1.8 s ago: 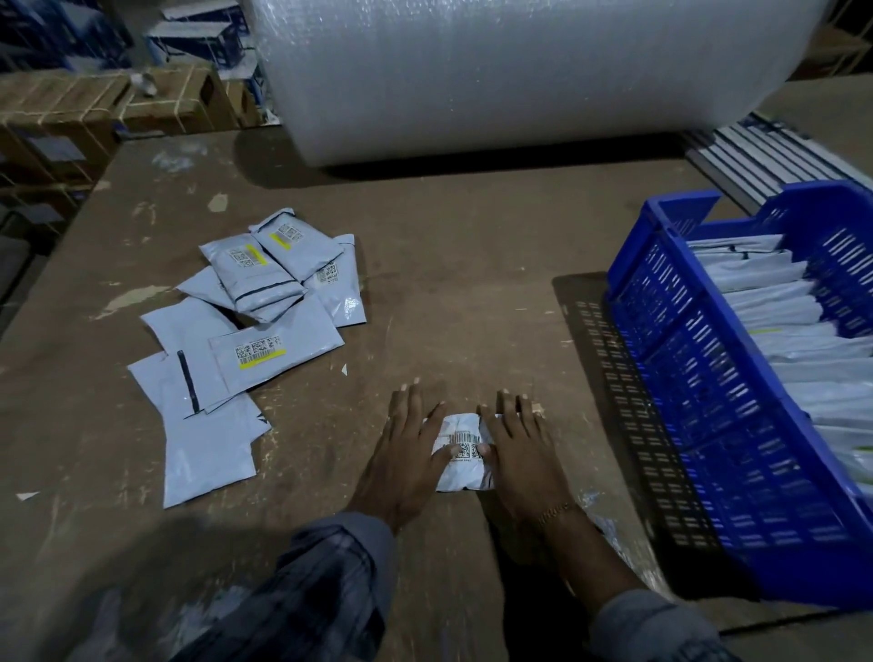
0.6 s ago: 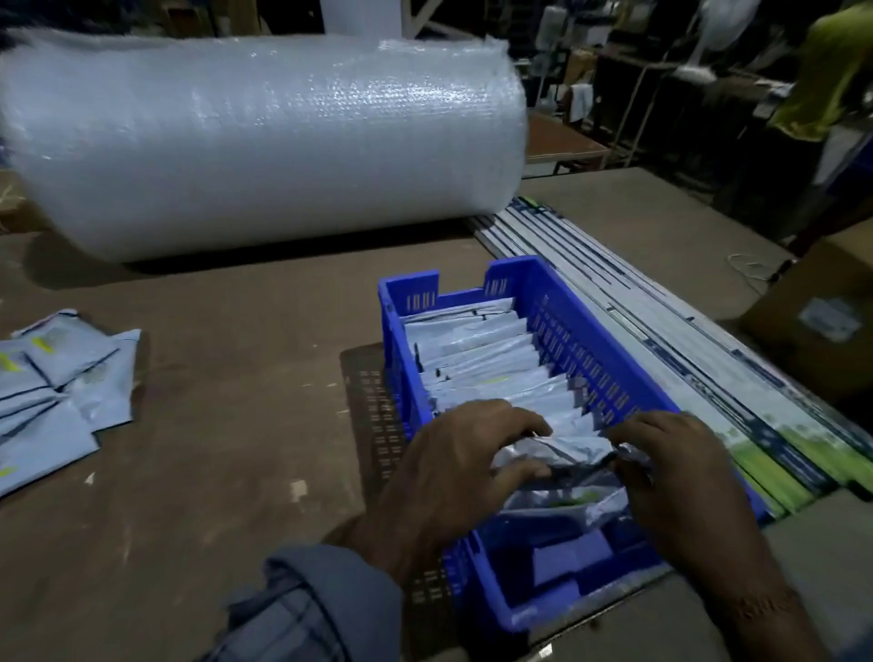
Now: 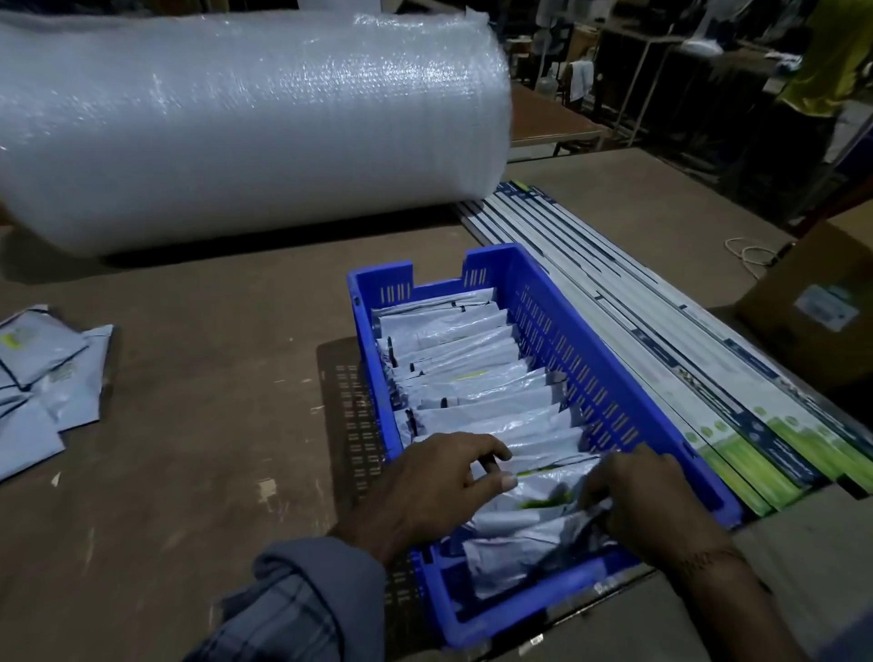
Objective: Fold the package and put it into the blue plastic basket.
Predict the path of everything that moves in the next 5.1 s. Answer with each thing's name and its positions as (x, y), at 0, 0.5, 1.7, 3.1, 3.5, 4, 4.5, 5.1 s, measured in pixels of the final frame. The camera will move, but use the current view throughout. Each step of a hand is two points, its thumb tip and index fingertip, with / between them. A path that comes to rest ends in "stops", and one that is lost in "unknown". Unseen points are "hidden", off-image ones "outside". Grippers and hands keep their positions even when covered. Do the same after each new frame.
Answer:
white mailer with yellow mark and black stripe: (22, 440) (22, 440) (22, 440) (184, 525) (168, 565) (185, 566) (184, 566) (175, 563)
left hand: (517, 475)/(511, 456) (487, 534)/(469, 490) (27, 544)/(33, 539) outside outside (50, 570)/(55, 524) (52, 575)/(54, 526) (41, 570)/(40, 522)
right hand: (593, 516)/(572, 496) (591, 497)/(584, 486) (244, 433)/(242, 415) (81, 544)/(91, 509) (54, 572)/(81, 517) (92, 555)/(99, 509) (98, 556)/(102, 513) (82, 594)/(94, 543)

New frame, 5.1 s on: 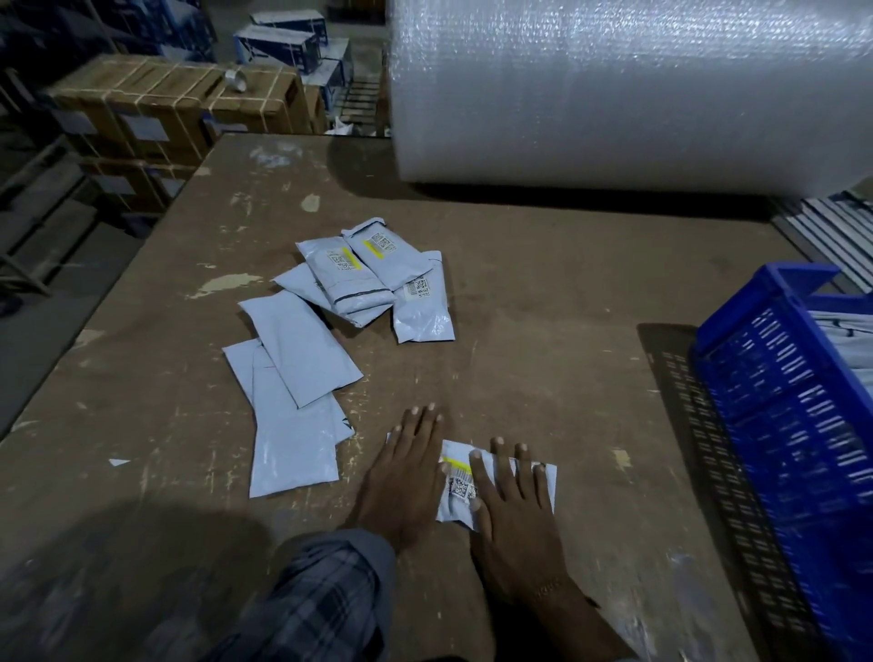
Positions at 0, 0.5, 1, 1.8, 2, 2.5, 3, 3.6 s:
white mailer with yellow mark and black stripe: (464, 482) (463, 484) (467, 486) (794, 461) outside outside outside outside
left hand: (440, 463)/(429, 419) (435, 465)/(425, 422) (443, 469)/(428, 432) (757, 423)/(717, 421) outside outside outside outside
right hand: (482, 498)/(482, 455) (486, 479)/(487, 438) (486, 498)/(488, 450) (796, 461)/(786, 422) outside outside outside outside

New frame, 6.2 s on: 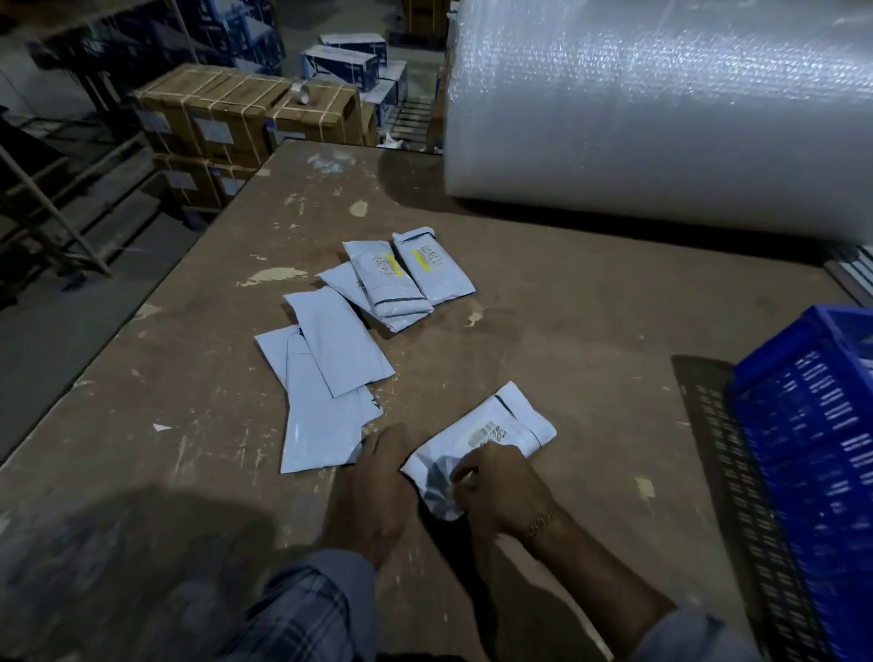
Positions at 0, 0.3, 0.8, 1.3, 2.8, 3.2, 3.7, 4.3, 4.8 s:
white plastic mailer with barcode: (477, 444) (479, 463) (491, 495) (493, 493) (495, 495) (492, 498) (511, 535) outside outside
left hand: (404, 459)/(406, 431) (419, 471)/(418, 437) (466, 470)/(458, 435) (468, 471)/(462, 429) (469, 461)/(454, 424) (468, 470)/(457, 430) (490, 509)/(489, 500) outside outside
right hand: (461, 480)/(464, 497) (483, 456)/(488, 422) (507, 483)/(504, 440) (509, 475)/(509, 434) (515, 483)/(519, 447) (511, 489)/(511, 451) (546, 525)/(533, 504) outside outside

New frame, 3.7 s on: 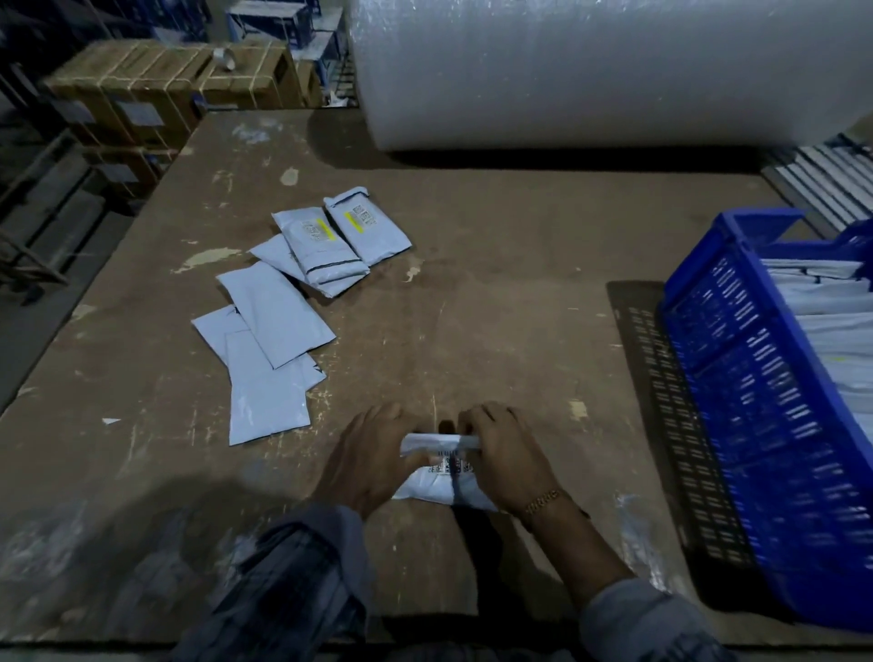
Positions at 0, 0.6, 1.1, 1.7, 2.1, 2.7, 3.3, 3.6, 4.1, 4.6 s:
white plastic mailer with barcode: (443, 468) (831, 385) outside outside outside outside outside outside outside outside
left hand: (426, 448)/(425, 441) (767, 372)/(780, 351) outside outside outside outside outside outside outside outside
right hand: (478, 455)/(466, 438) (862, 395)/(838, 353) outside outside outside outside outside outside outside outside

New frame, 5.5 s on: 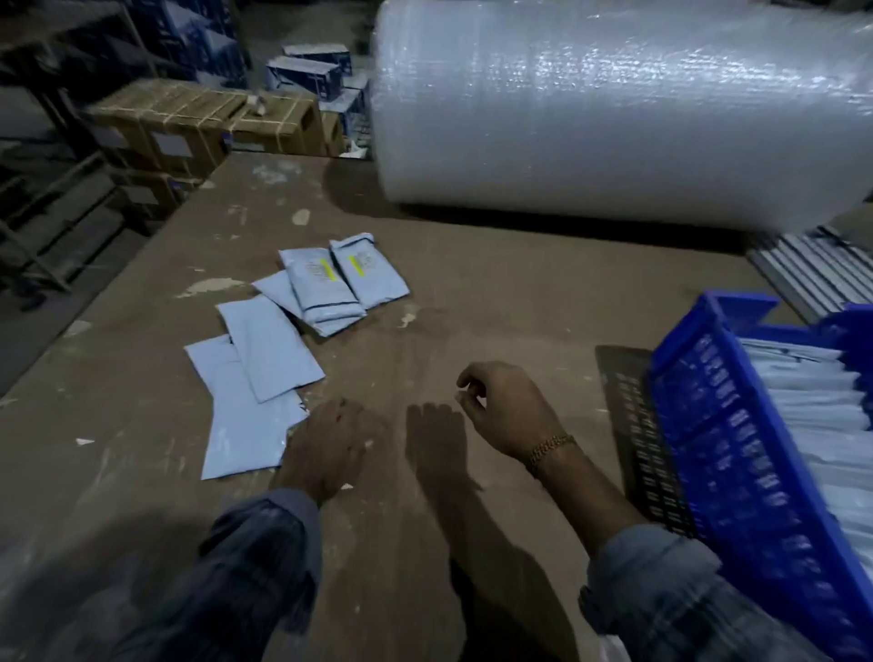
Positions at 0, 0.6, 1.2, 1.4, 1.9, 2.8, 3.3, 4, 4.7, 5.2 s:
white mailer with yellow mark and folded flap: (368, 270) (367, 271) (451, 326) (456, 401) (454, 479) (451, 487) stops
left hand: (366, 438)/(354, 415) (342, 376)/(343, 367) (346, 387)/(343, 369) (346, 401)/(350, 400) (417, 469)/(413, 442) (427, 496)/(435, 453) (427, 497)/(438, 460) (431, 460)/(417, 423) (435, 453)/(422, 424) (439, 461)/(429, 425)
right hand: (462, 392)/(462, 386) (379, 306)/(389, 271) (411, 346)/(413, 347) (404, 430)/(411, 442) (462, 504)/(485, 479) (471, 497)/(469, 457) (469, 459)/(474, 430) (472, 455)/(483, 422) (470, 466)/(481, 433) (472, 464)/(485, 433)

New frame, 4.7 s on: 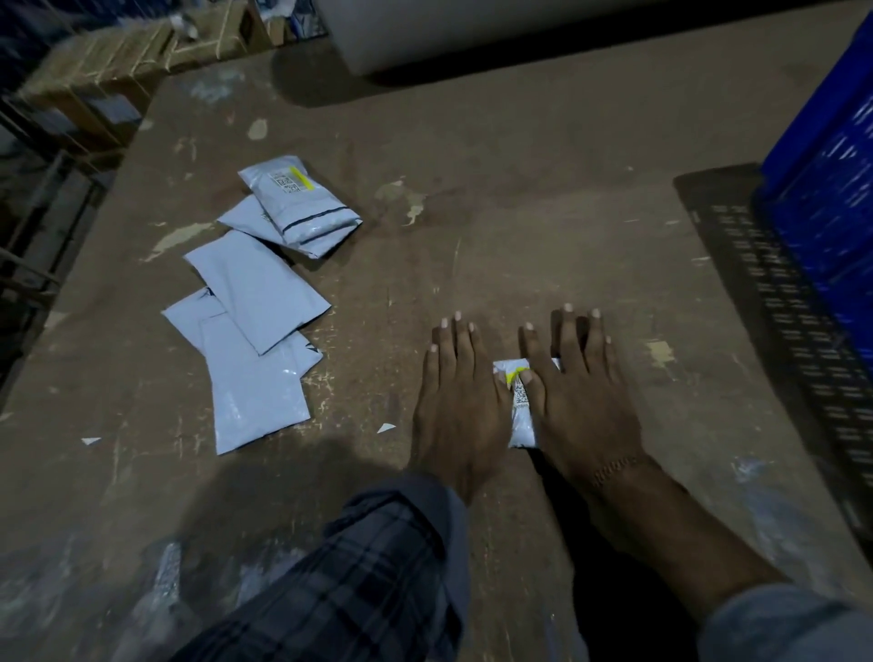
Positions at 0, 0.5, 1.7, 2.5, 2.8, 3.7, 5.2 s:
white mailer with yellow mark and folded flap: (517, 403) (516, 403) outside outside outside outside hidden
left hand: (487, 365)/(463, 334) (494, 374)/(472, 335) outside outside outside outside (354, 351)/(350, 332)
right hand: (537, 371)/(541, 328) (538, 368)/(547, 326) outside outside outside outside (332, 240)/(313, 224)

